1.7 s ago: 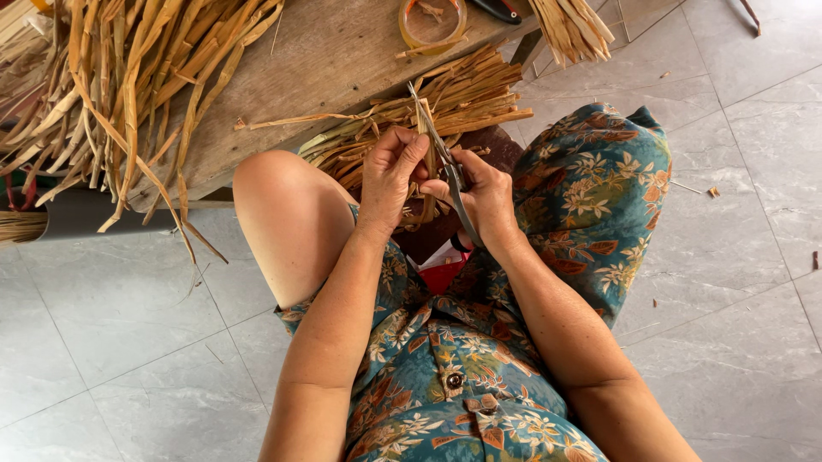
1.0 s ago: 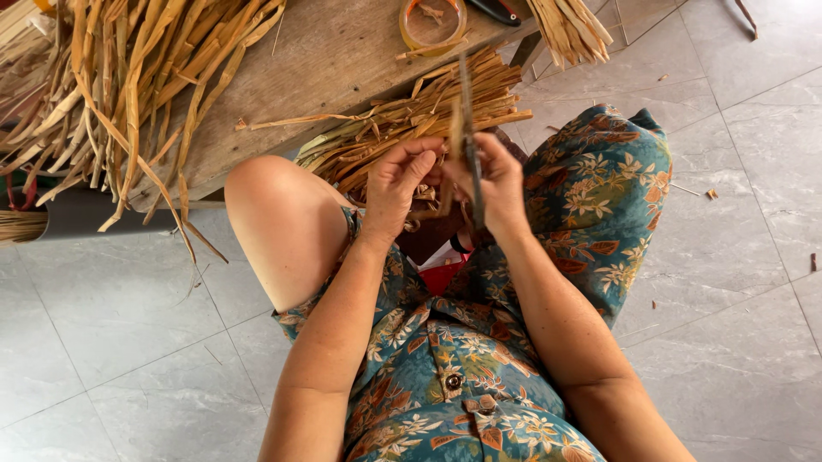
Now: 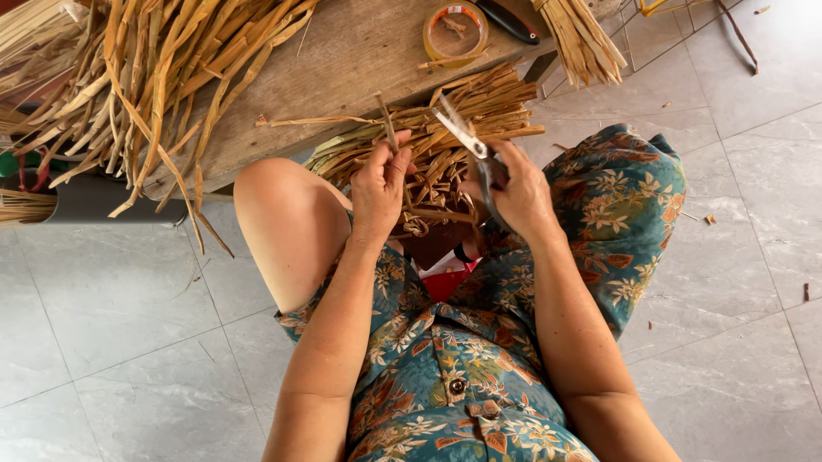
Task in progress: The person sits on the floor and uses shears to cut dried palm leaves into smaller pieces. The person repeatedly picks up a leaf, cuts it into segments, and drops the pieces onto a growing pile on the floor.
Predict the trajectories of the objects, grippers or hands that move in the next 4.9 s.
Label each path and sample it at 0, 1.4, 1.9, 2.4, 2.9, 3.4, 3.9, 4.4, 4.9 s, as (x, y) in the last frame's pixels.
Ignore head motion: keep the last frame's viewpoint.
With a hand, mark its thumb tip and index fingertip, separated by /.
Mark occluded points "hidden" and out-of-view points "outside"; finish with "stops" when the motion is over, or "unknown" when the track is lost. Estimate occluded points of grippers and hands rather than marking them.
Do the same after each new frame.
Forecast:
large dark metal shears: (480, 154) (574, 132) (601, 138) (604, 140) (590, 137) (561, 135) (485, 157) (482, 160) (457, 173)
dried tan leaf strip: (405, 193) (466, 188) hidden hidden hidden hidden hidden hidden hidden
dried tan leaf strip: hidden hidden hidden hidden (435, 143) (460, 181) (450, 196) (444, 184) (434, 184)
left hand: (409, 151)/(409, 134) (458, 191)/(454, 186) (178, 17)/(174, 1) (371, 55)/(367, 50) (407, 151)/(404, 146) (428, 201)/(427, 199) (455, 173)/(460, 167) (437, 162)/(440, 150) (430, 156)/(424, 156)
right hand: (465, 183)/(488, 145) (565, 121)/(553, 122) (596, 131)/(576, 125) (594, 134)/(574, 129) (577, 131)/(560, 129) (515, 141)/(534, 124) (455, 184)/(466, 148) (452, 185)/(469, 147) (430, 204)/(457, 154)

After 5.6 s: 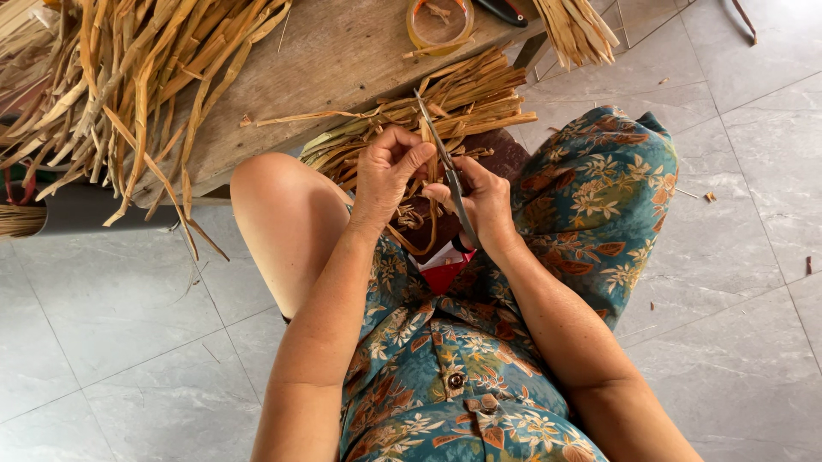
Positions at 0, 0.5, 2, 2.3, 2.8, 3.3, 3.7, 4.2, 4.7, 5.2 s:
large dark metal shears: (448, 167) (507, 144) (481, 144) (479, 147) (469, 151) (424, 163) (475, 133) (528, 131) (580, 128) (551, 118)
dried tan leaf strip: (430, 173) (466, 199) (402, 153) (403, 155) (356, 153) (304, 143) (248, 122) hidden hidden hidden
dried tan leaf strip: hidden hidden hidden hidden hidden hidden hidden hidden (422, 133) (452, 166)
left hand: (430, 147)/(423, 151) (451, 181)/(457, 192) (406, 158)/(406, 134) (408, 162)/(410, 141) (342, 128)/(354, 109) (271, 141)/(267, 108) (338, 110)/(354, 120) outside (412, 138)/(412, 126) (432, 198)/(428, 189)
right hand: (426, 189)/(446, 172) (487, 146)/(507, 119) (458, 179)/(483, 132) (460, 183)/(485, 143) (454, 182)/(461, 158) (431, 198)/(436, 169) (465, 164)/(471, 152) (502, 132)/(517, 129) (563, 122)/(560, 120) (511, 127)/(529, 116)

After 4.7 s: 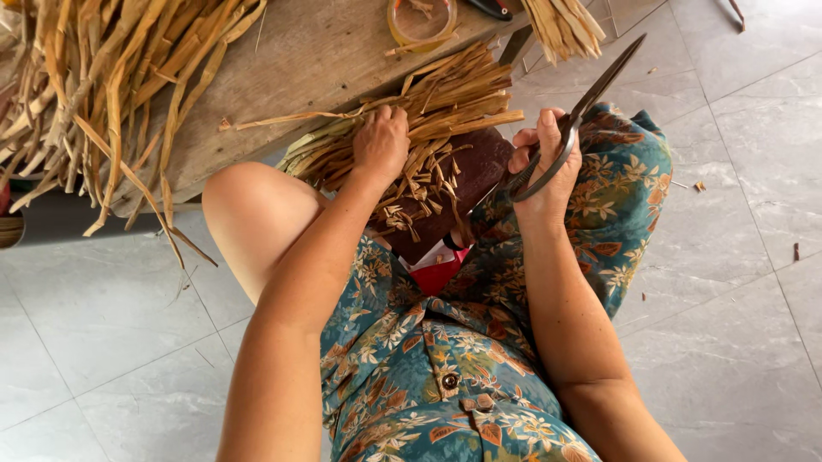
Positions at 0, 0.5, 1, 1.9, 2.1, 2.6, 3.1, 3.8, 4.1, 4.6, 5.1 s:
large dark metal shears: (569, 122) (539, 113) (521, 132) (441, 153) (433, 162) (434, 167) (480, 142) (582, 120) (460, 144) (466, 151) (537, 113)
dried tan leaf strip: (411, 128) (441, 163) (446, 179) (408, 167) (406, 167) (410, 168) (447, 177) (421, 180) (368, 140) (384, 143) (371, 196)
left hand: (400, 134)/(401, 122) (422, 195)/(418, 187) (434, 192)/(428, 185) (397, 137)/(401, 134) (394, 136)/(393, 136) (399, 138)/(395, 137) (423, 156)/(430, 166) (336, 119)/(349, 110) (383, 133)/(384, 129) (398, 140)/(396, 149) (447, 190)/(434, 175)
right hand: (551, 116)/(549, 115) (499, 123)/(517, 111) (470, 146)/(491, 122) (415, 189)/(435, 140) (409, 197)/(428, 152) (411, 197)/(426, 164) (451, 148)/(462, 132) (548, 112)/(562, 96) (439, 179)/(464, 136) (444, 167)/(455, 156) (519, 108)/(512, 108)

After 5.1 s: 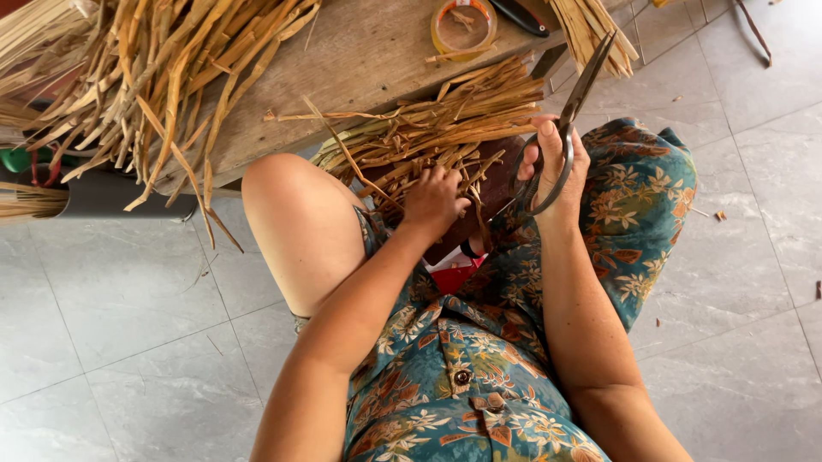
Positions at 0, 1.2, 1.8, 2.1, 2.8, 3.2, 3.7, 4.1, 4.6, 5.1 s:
large dark metal shears: (564, 128) (596, 129) (588, 131) (599, 126) (553, 144) (488, 170) (517, 157) (491, 155) (463, 166) (462, 169)
wide dried tan leaf strip: hidden hidden (467, 130) (484, 133) (473, 172) (466, 158) (471, 163) (451, 174) (439, 172) (438, 173)
right hand: (547, 122)/(539, 123) (581, 128)/(565, 124) (572, 129)/(559, 123) (550, 132)/(570, 110) (496, 162)/(519, 130) (477, 180)/(492, 142) (471, 174)/(490, 145) (458, 178)/(482, 141) (432, 198)/(469, 149) (438, 193)/(462, 167)

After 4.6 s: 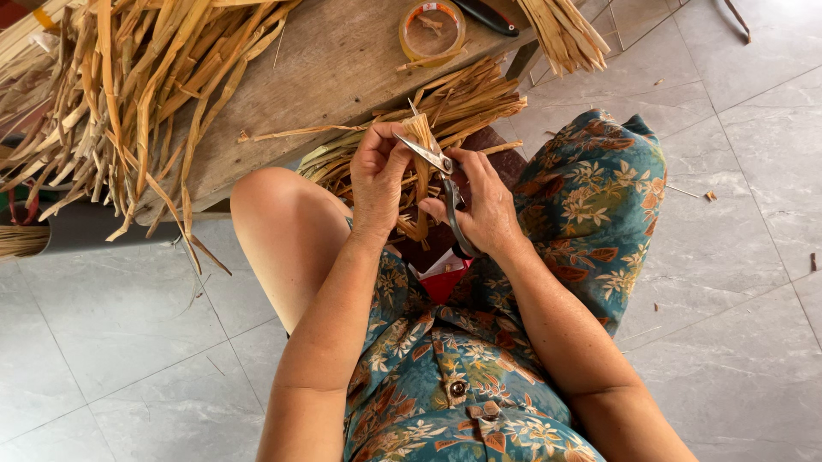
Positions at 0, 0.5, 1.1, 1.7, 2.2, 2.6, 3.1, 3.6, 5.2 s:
large dark metal shears: (446, 169) (446, 172) (467, 159) (701, 124) (479, 143) (486, 144) (497, 140) (539, 122) (590, 118)
wide dried tan leaf strip: (423, 177) (422, 178) (439, 191) (518, 153) (367, 185) (379, 165) (384, 174) (371, 205) hidden
left hand: (408, 141)/(406, 137) (414, 138)/(413, 137) (439, 154)/(440, 154) (353, 139)/(365, 121) (364, 143)/(359, 115) (388, 165)/(386, 136) (392, 176)/(396, 150) (321, 139)/(294, 110) (296, 41)/outside
right hand: (418, 204)/(451, 152) (423, 198)/(446, 170) (445, 175)/(455, 154) (680, 122)/(687, 97) (466, 168)/(480, 128) (460, 171)/(476, 129) (469, 163)/(486, 134) (514, 127)/(514, 126) (582, 117)/(565, 110)

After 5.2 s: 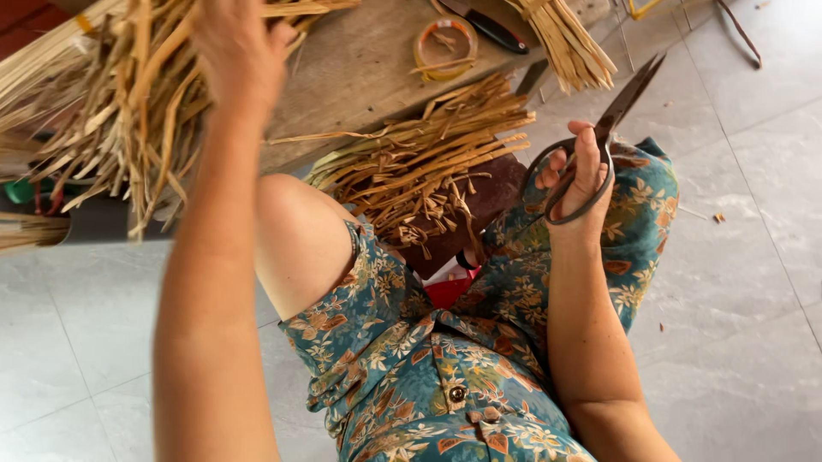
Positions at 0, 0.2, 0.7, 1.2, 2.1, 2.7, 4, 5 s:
large dark metal shears: (597, 136) (593, 141) (586, 140) (568, 137) (463, 176) (458, 178) (551, 156) (541, 186)
dried tan leaf strip: hidden hidden (450, 159) (477, 189) (435, 182) (433, 177) (489, 205) (403, 194)
left hand: (314, 52)/(291, 7) (417, 139)/(412, 139) (447, 166)/(439, 162) (452, 201)/(454, 192) (428, 165)/(428, 161) (436, 171)/(426, 162) (476, 223)/(484, 234) (336, 121)/(351, 105)
right hand: (589, 134)/(573, 127) (586, 136)/(569, 131) (569, 136)/(560, 131) (513, 158)/(538, 127) (435, 208)/(463, 158) (430, 209)/(458, 161) (510, 166)/(526, 155) (524, 201)/(543, 178)

